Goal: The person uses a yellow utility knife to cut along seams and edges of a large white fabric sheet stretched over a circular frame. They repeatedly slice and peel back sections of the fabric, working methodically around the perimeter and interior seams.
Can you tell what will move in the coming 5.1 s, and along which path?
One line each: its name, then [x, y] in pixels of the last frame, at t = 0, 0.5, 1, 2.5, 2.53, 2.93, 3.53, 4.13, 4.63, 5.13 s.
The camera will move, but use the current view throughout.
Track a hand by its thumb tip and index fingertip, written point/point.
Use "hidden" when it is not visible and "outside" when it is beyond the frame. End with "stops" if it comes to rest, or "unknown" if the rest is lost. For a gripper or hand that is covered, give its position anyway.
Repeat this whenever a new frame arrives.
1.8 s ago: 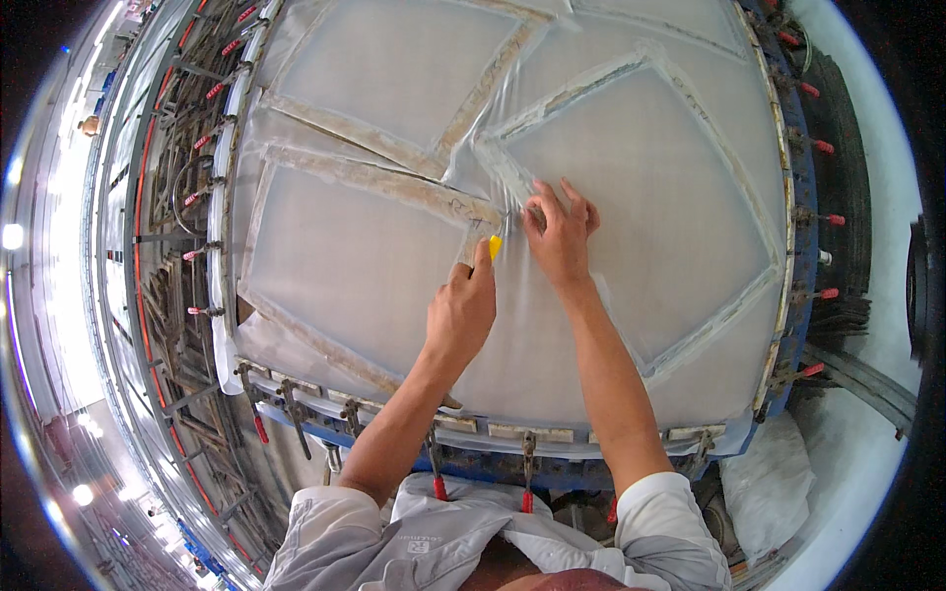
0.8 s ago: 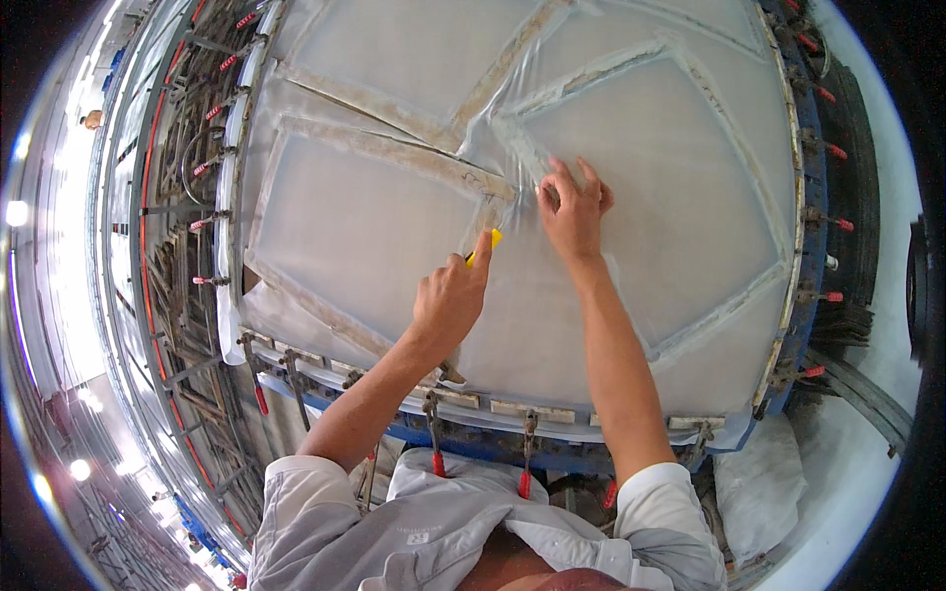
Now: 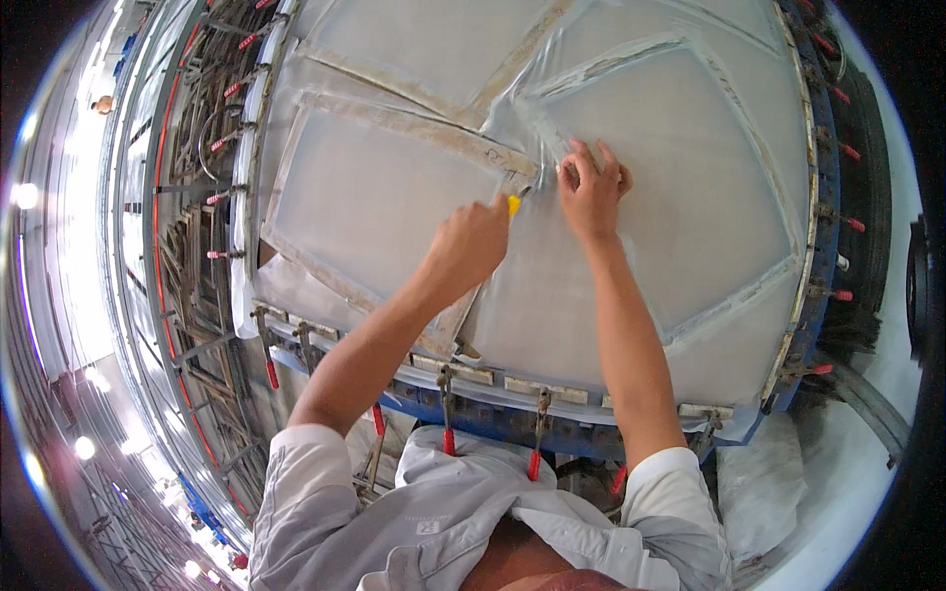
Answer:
yellow utility knife: [511, 207] [447, 331] [458, 213] [526, 186] [523, 183] [526, 183] [483, 168] [464, 188] [615, 333] [621, 241]
left hand: [496, 224]/[497, 203] [433, 340]/[435, 328] [467, 232]/[469, 223] [509, 211]/[511, 191] [507, 211]/[508, 192] [508, 205]/[507, 193] [460, 184]/[474, 163] [459, 204]/[464, 167] [525, 308]/[516, 260] [552, 229]/[541, 232]
right hand: [563, 168]/[568, 162] [563, 168]/[568, 159] [538, 208]/[557, 170] [553, 212]/[560, 211] [553, 211]/[560, 210] [553, 207]/[560, 205] [551, 208]/[560, 209] [523, 223]/[530, 214] [607, 341]/[602, 327] [628, 263]/[634, 233]

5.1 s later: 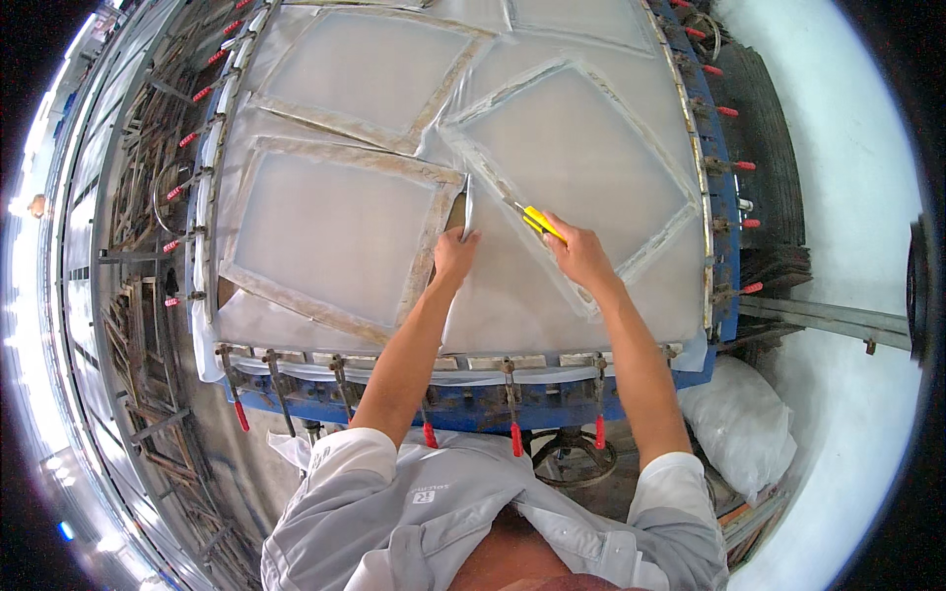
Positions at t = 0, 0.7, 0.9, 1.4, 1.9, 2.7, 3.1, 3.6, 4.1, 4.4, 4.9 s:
yellow utility knife: [538, 222] [521, 202] [544, 233] [602, 311] [630, 325] [634, 249] [642, 243] [584, 293] [573, 301] [567, 307] [570, 313]
large white fabric sheet: [461, 160] [459, 159] [457, 165] [461, 159] [476, 142] [476, 142] [476, 142] [476, 142] [472, 140] [467, 140] [459, 135]
left hand: [479, 232]/[470, 238] [474, 231]/[469, 245] [475, 230]/[470, 242] [470, 228]/[466, 239] [513, 285]/[502, 259] [626, 254]/[624, 241] [629, 247]/[630, 236] [573, 296]/[574, 287] [566, 306]/[568, 291] [562, 315]/[563, 297] [557, 324]/[565, 302]
right hand: [548, 236]/[547, 213] [536, 216]/[531, 201] [567, 247]/[559, 236] [619, 329]/[612, 312] [615, 353]/[633, 329] [600, 392]/[605, 377] [600, 385]/[604, 372] [622, 362]/[626, 350] [602, 298]/[599, 293] stops

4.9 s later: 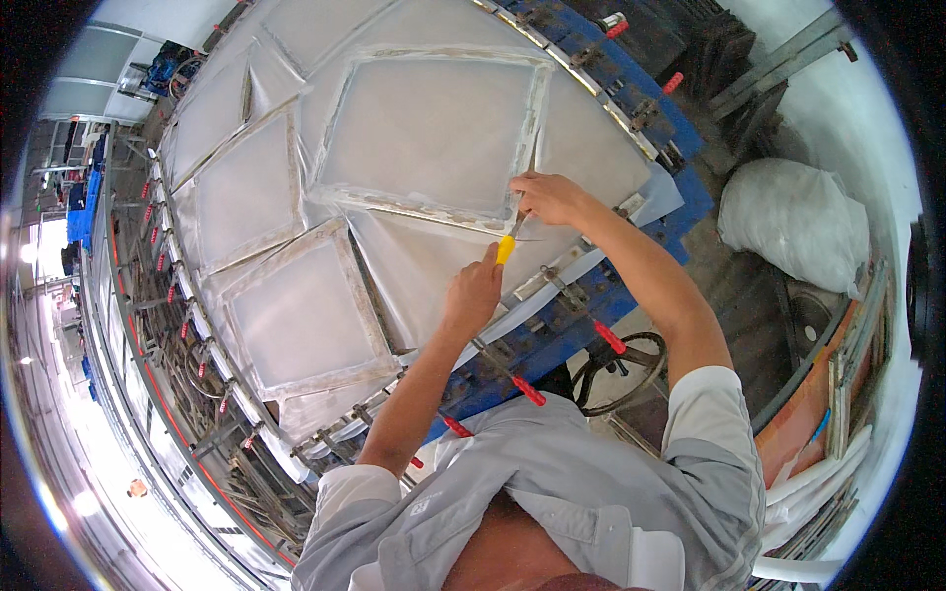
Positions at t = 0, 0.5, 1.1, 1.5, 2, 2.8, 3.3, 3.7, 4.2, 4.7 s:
yellow utility knife: [504, 250] [503, 277] [424, 262] [445, 197] [388, 174] [328, 158] [283, 142] [290, 137] [300, 123] [289, 178]
left hand: [498, 267]/[493, 243] [498, 305]/[496, 271] [432, 294]/[404, 267] [378, 278]/[375, 269] [316, 213]/[300, 202] [295, 198]/[294, 192] [281, 149]/[279, 141] [287, 143]/[287, 136] [286, 130]/[290, 133] [282, 179]/[288, 178]
right hand: [529, 214]/[531, 213] [543, 213]/[540, 212] [438, 263]/[437, 266] [438, 198]/[442, 193] [384, 178]/[386, 171] [328, 169]/[329, 150] [330, 128]/[322, 118] stops

